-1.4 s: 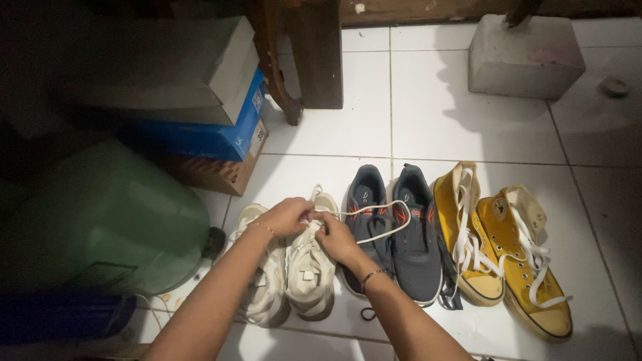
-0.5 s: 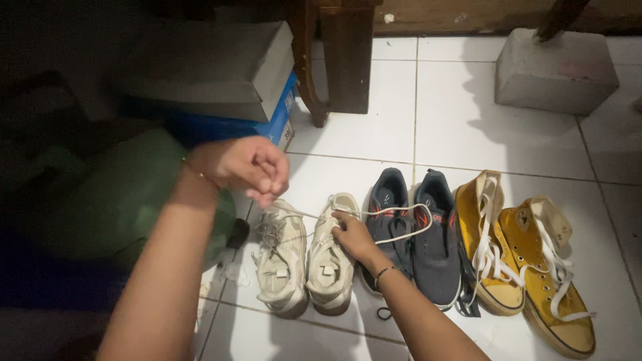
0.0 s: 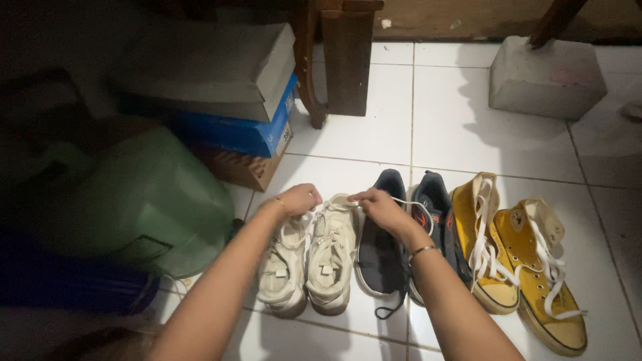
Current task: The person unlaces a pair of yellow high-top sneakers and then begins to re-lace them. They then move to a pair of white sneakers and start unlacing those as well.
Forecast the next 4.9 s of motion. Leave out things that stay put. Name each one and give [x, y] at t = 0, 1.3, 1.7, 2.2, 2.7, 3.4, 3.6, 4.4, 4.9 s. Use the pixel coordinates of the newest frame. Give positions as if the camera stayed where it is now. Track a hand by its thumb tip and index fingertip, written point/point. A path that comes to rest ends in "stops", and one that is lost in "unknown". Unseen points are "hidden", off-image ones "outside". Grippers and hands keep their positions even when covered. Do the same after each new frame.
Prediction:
white sneaker: [332, 256] [331, 250] [331, 251] [324, 255] [332, 244] stops
off-white round shoelace: [343, 206] [350, 207] [353, 206] [345, 216] [345, 222] [352, 208] [343, 200] [343, 208] [348, 222]
left hand: [317, 201]/[319, 202] [344, 226]/[339, 220] [343, 219]/[341, 217] [334, 228]/[327, 224] [327, 253]/[325, 254] [346, 210]/[356, 208] [348, 181]/[346, 192] [377, 196]/[372, 192] [324, 219]/[318, 216]
right hand: [363, 206]/[350, 202] [350, 217]/[348, 209] [351, 221]/[354, 213] [332, 252]/[333, 250] [338, 243]/[344, 237] [366, 184]/[355, 195] [345, 236]/[350, 211] [329, 248]/[331, 228] [327, 251]/[325, 222]

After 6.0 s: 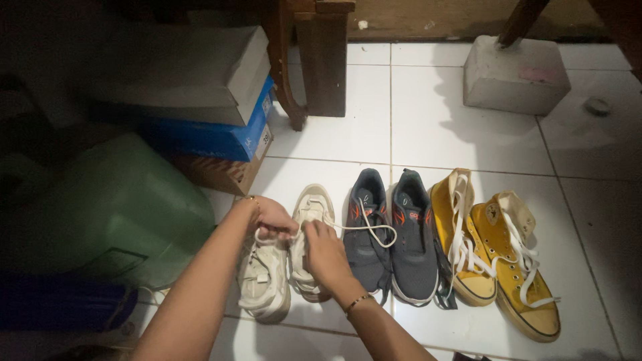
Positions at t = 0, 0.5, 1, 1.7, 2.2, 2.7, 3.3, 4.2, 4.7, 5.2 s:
off-white round shoelace: [329, 225] [320, 232] [316, 218] [313, 212] [323, 220] [327, 221] [322, 216] [329, 217] stops
left hand: [293, 236]/[285, 238] [293, 218]/[286, 226] [280, 148]/[283, 131] [259, 3]/[270, 14] [318, 200]/[318, 200] [308, 206]/[310, 202] [307, 198]/[313, 196] [318, 206]/[318, 198] [320, 209]/[321, 199] [326, 208]/[329, 194]
right hand: [312, 251]/[308, 227] [322, 243]/[329, 230] [374, 190]/[374, 184] [550, 89]/[571, 63] [319, 246]/[319, 224] [336, 245]/[336, 225] [324, 230]/[329, 214] [332, 226]/[332, 216] stops

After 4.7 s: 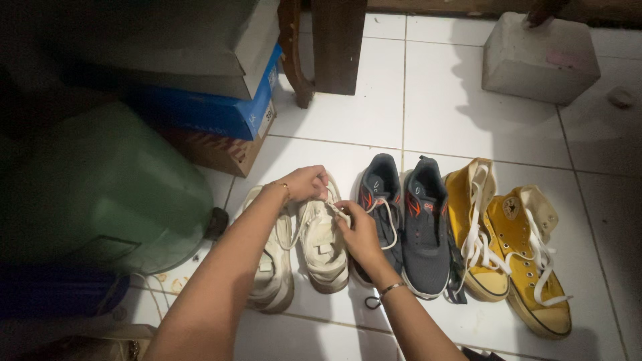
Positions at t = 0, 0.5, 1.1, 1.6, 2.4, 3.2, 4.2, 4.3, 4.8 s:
off-white round shoelace: [334, 208] [335, 207] [336, 208] [337, 209] [338, 207] [350, 201] [358, 204] [358, 202] [366, 213]
left hand: [324, 197]/[325, 186] [329, 196]/[334, 181] [321, 203]/[326, 199] [326, 204]/[336, 201] [349, 188]/[350, 187] [318, 189]/[325, 172] [318, 189]/[334, 182] [321, 190]/[335, 182] [324, 188]/[336, 183]
right hand: [338, 218]/[337, 207] [337, 217]/[338, 206] [338, 218]/[339, 206] [338, 218]/[340, 207] [336, 219]/[338, 209] [361, 192]/[350, 201] [373, 186]/[381, 165] [353, 201]/[354, 193] [374, 234]/[374, 240]

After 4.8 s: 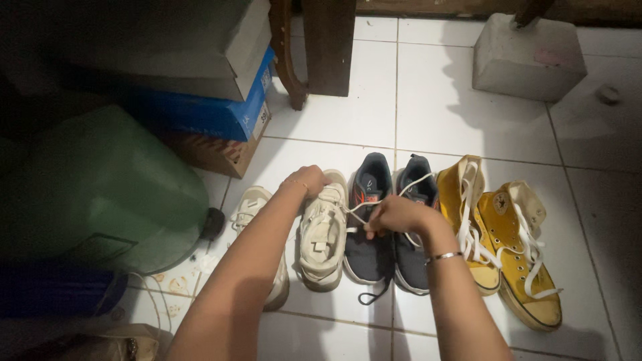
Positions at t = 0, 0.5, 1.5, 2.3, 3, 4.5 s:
off-white round shoelace: [361, 208] [371, 203] [340, 207] stops
left hand: [320, 184]/[332, 179] [318, 199]/[312, 203] [314, 199]/[310, 194] [314, 200]/[311, 196] [313, 202]/[313, 196] [317, 199]/[320, 193]
right hand: [370, 228]/[370, 234] [390, 143]/[385, 150] [326, 189]/[325, 190] [324, 190]/[325, 183] [320, 190]/[322, 189] [330, 191]/[329, 183]

